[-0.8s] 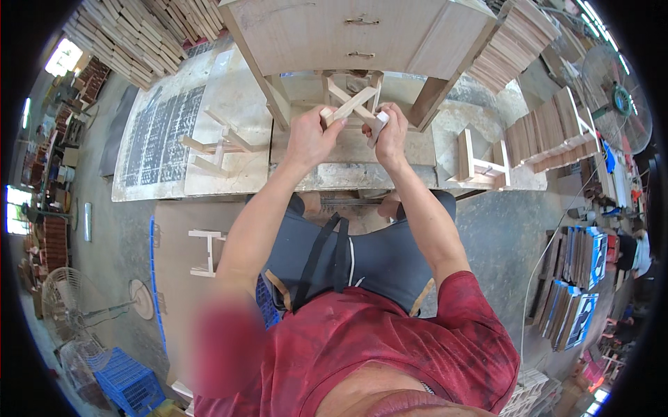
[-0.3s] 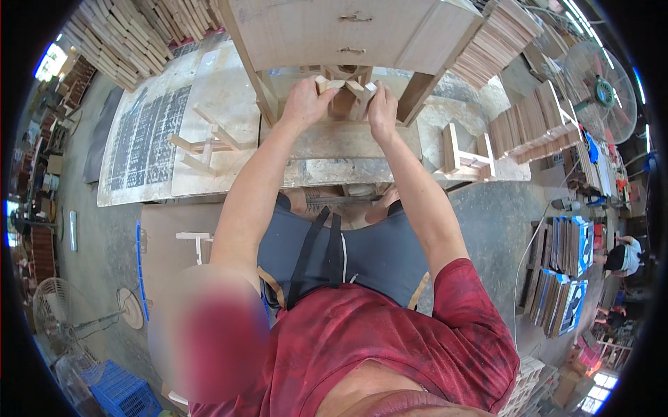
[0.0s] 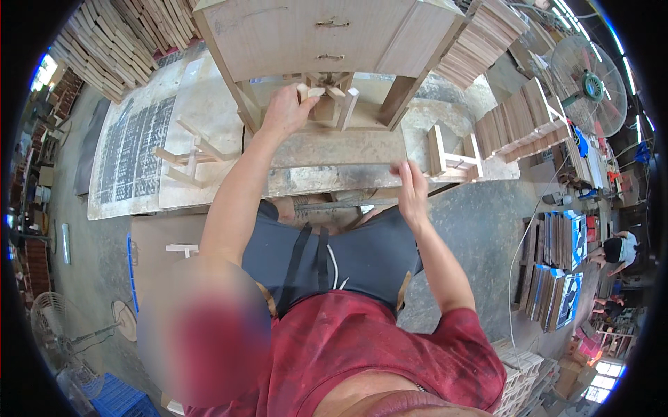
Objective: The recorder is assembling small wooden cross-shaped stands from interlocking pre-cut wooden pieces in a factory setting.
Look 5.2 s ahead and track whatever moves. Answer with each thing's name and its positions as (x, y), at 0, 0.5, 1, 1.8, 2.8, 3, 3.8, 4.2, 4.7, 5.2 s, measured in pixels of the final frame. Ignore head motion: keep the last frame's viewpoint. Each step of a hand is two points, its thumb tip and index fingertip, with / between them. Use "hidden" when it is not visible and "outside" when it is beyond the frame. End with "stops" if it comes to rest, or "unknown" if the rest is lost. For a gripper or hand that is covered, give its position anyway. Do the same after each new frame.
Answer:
wooden cross-shaped stand: (329, 100) (325, 105) (244, 210) (167, 168) (189, 157) stops
H-shaped wooden piece: (457, 157) (457, 157) (457, 157) (457, 157) (452, 151) (462, 151) (320, 192) (319, 202) (320, 198) (319, 178)
H-shaped wooden piece: (185, 250) (185, 250) (185, 250) (185, 250) (185, 250) (185, 250) (146, 268) (327, 218) (327, 208) (322, 183)
left hand: (316, 95)/(305, 95) (313, 99)/(305, 95) (250, 167)/(265, 181) (207, 175)/(195, 177) (169, 262)/(152, 263) (195, 279)/(177, 278) (179, 293)/(170, 285) (305, 236)/(307, 223) (308, 222)/(311, 215) (301, 191)/(306, 189)
right hand: (405, 162)/(395, 167) (402, 184)/(398, 188) (330, 187)/(311, 176) (225, 153)/(227, 136) (464, 160)/(464, 149) (476, 153)/(472, 148) (328, 209)/(329, 204) (331, 225)/(327, 210) (334, 219)/(330, 211) (330, 196)/(325, 193)

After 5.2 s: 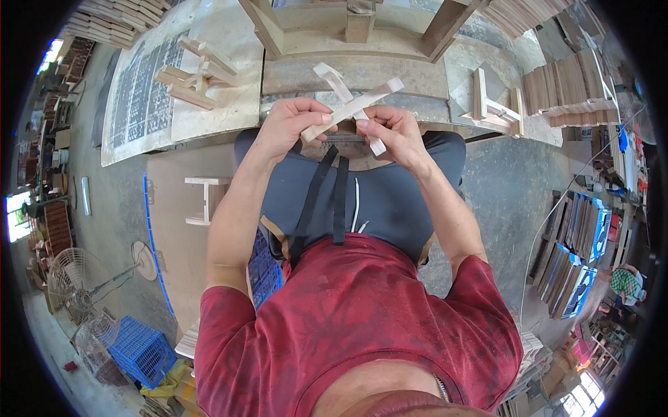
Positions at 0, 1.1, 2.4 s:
H-shaped wooden piece: (349, 103) (371, 9) (377, 32)
H-shaped wooden piece: (352, 108) (333, 9) (362, 29)
left hand: (327, 117)/(333, 115) (331, 16)/(322, 12) (344, 38)/(334, 33)
right hand: (360, 125)/(354, 121) (362, 12)/(361, 10) (427, 115)/(423, 108)

